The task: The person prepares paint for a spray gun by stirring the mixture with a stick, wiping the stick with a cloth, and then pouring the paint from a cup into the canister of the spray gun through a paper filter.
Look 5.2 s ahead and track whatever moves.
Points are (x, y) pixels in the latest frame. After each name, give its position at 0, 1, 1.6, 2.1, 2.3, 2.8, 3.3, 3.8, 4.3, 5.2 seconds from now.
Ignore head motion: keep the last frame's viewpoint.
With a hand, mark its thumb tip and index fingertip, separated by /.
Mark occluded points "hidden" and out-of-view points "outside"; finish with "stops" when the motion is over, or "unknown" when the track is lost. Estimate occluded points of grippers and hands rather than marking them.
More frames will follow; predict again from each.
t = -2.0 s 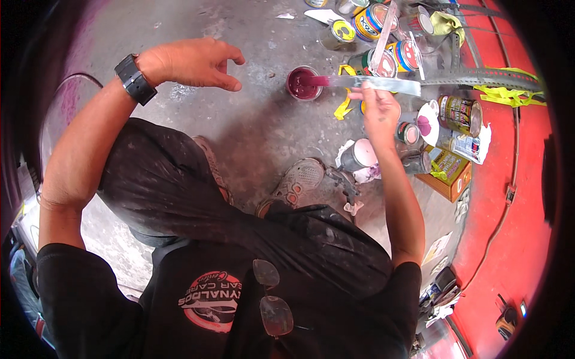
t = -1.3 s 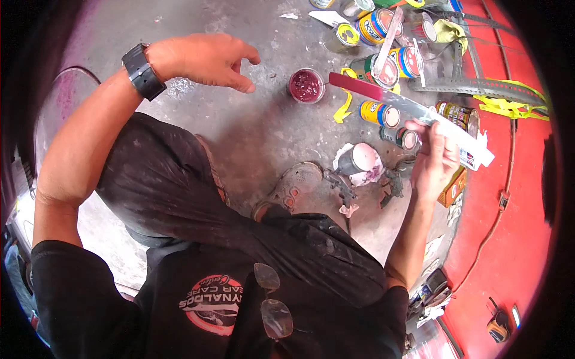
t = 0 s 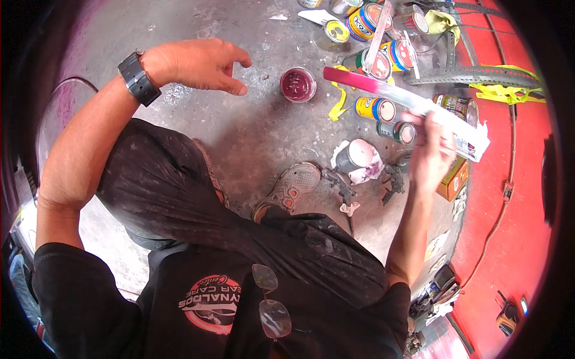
metal stirring stick: (409, 99) (323, 81) (322, 86) (320, 87) (323, 87) (328, 89) (332, 85) (321, 85) (330, 89) (399, 101)
left hand: (242, 87)/(243, 62) (233, 89)/(232, 65) outside/(426, 352) outside/(425, 350) outside/(427, 355) outside (360, 302)/(398, 269) (269, 199)/(266, 172) (270, 196)/(268, 170) (276, 200)/(276, 174)
right hand: (430, 115)/(423, 109) (313, 85)/(312, 86) (323, 96)/(321, 97) (322, 90)/(317, 88) (324, 89)/(321, 85) (323, 90)/(319, 88) (325, 88)/(324, 86) (318, 90)/(313, 86) (320, 92)/(317, 85) (411, 112)/(403, 102)

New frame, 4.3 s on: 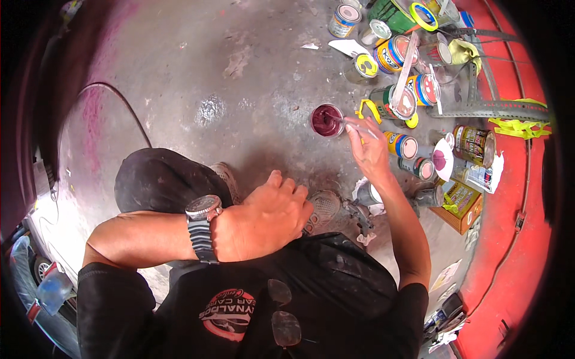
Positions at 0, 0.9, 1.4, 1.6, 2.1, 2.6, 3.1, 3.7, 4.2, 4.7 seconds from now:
metal stirring stick: (358, 127) (421, 147) (427, 148) (427, 147) (414, 139) (412, 137) (396, 135) (408, 53) (408, 46) (367, 31)
left hand: (295, 230)/(295, 206) (300, 234)/(302, 211) (301, 237)/(303, 213) (301, 235)/(303, 211) (300, 237)/(301, 214) (297, 237)/(299, 214) (289, 232)/(299, 205) (278, 216)/(289, 184) (282, 212)/(292, 182) (373, 6)/(380, 27)
right hand: (348, 130)/(345, 123) (431, 158)/(425, 147) (453, 168)/(444, 155) (452, 166)/(445, 153) (442, 157)/(432, 153) (437, 153)/(428, 149) (396, 140)/(389, 137) (421, 63)/(416, 61) (421, 60)/(412, 53) (383, 38)/(386, 30)

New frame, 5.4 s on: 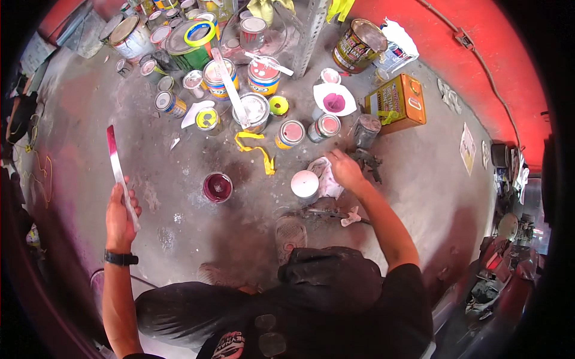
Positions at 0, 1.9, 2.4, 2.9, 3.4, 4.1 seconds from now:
metal stirring stick: (120, 178) (107, 177) (108, 171) (122, 193) (115, 195) (121, 182)
paint-stained white cloth: (327, 179) (113, 196) (105, 192) (110, 129) (135, 181) (178, 143)
left hand: (118, 182)/(128, 176) (114, 206)/(124, 200) (120, 210)/(134, 214) (128, 224)/(139, 233) (121, 219)/(136, 223) (125, 204)/(139, 206)
right hand: (331, 162)/(325, 155) (112, 181)/(104, 183) (100, 165)/(100, 173) (114, 108)/(115, 116) (133, 169)/(132, 171) (168, 120)/(180, 112)

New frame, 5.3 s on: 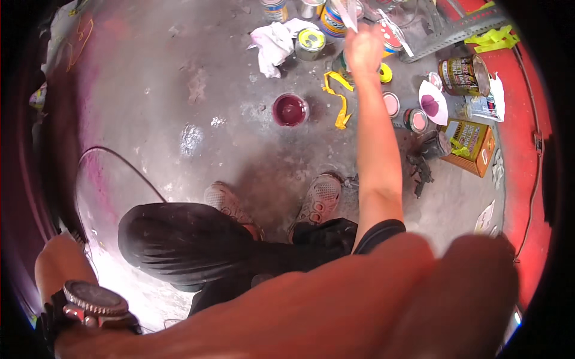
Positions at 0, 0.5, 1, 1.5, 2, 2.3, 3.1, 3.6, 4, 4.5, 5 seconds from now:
metal stirring stick: (346, 14) (353, 24) stops
white paper filter: (299, 25) (299, 25) (299, 25) (297, 22) (296, 19) outside (163, 5) (181, 33) (200, 38) (217, 35) (223, 28)
left hand: (317, 309)/(307, 286) (364, 273)/(370, 232) (239, 173)/(231, 131) (209, 137)/(200, 112) (219, 123)/(210, 101) (231, 113)/(220, 79) (227, 58)/outside (192, 49)/(196, 54) (201, 51)/(204, 57) (213, 50)/(213, 55) (222, 45)/(223, 51)
right hand: (349, 27)/(357, 27) (297, 14)/(304, 14) (300, 18)/(302, 20) (299, 27)/(311, 21) (310, 14)/(312, 12) outside (300, 48)/(307, 35) (380, 123)/(391, 95) (364, 161)/(376, 136) (368, 164)/(374, 133) (367, 167)/(377, 134)

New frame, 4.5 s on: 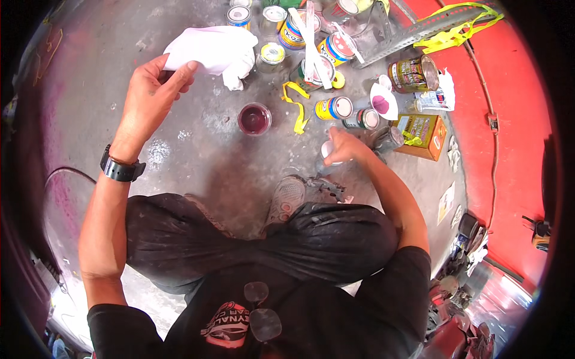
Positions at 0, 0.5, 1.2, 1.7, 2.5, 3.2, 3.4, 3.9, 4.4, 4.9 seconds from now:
white paper filter: (207, 49) (217, 45) (209, 52) (184, 57) (198, 56) (204, 48) (207, 44) (216, 44) (275, 67) (329, 66)
round spray gun canister lid: (329, 150) (329, 151) (335, 84) (321, 68) stops
spray gun with metal canister: (326, 184) (326, 184) (326, 184) (326, 184) (342, 201) (448, 227) (455, 231) (457, 244) (464, 249) (512, 207)
left hand: (196, 63)/(193, 68) (206, 58)/(203, 65) (199, 65)/(194, 70) (172, 73)/(174, 77) (191, 69)/(186, 78) (194, 60)/(192, 67) (197, 55)/(195, 62) (203, 54)/(199, 63) (255, 67)/(253, 79) (316, 66)/(328, 60)
right hand: (327, 163)/(331, 135) (327, 165)/(333, 136) (327, 94)/(342, 71) (341, 168)/(349, 152) (325, 205)/(332, 189) (434, 218)/(431, 212) (444, 223)/(439, 217) (453, 236)/(442, 230) (457, 243)/(448, 235) (493, 204)/(483, 180)

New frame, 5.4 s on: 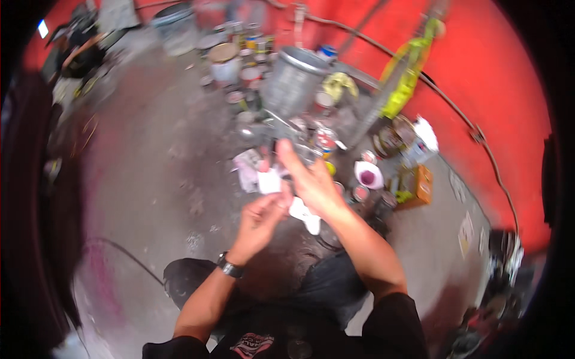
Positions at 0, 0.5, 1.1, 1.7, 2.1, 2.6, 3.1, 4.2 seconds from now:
white paper filter: (270, 182) (283, 201) (283, 206) (285, 209) (285, 210) (284, 211) (284, 207) (269, 201)
spray gun with metal canister: (286, 133) (280, 154) (277, 160) (274, 167) (275, 167) (273, 168) (281, 177) (284, 183)
left hand: (283, 202)/(289, 199) (296, 224)/(303, 217) (303, 228)/(303, 224) (304, 229)/(305, 226) (304, 227)/(306, 227) (305, 228)/(304, 229) (304, 230)/(305, 228) (286, 220)/(294, 212)
right hand: (286, 134)/(268, 147) (288, 155)/(276, 169) (285, 163)/(274, 180) (276, 173)/(271, 189) (273, 173)/(272, 191) (272, 176)/(274, 190) (272, 198)/(278, 200) (279, 207)/(281, 189)

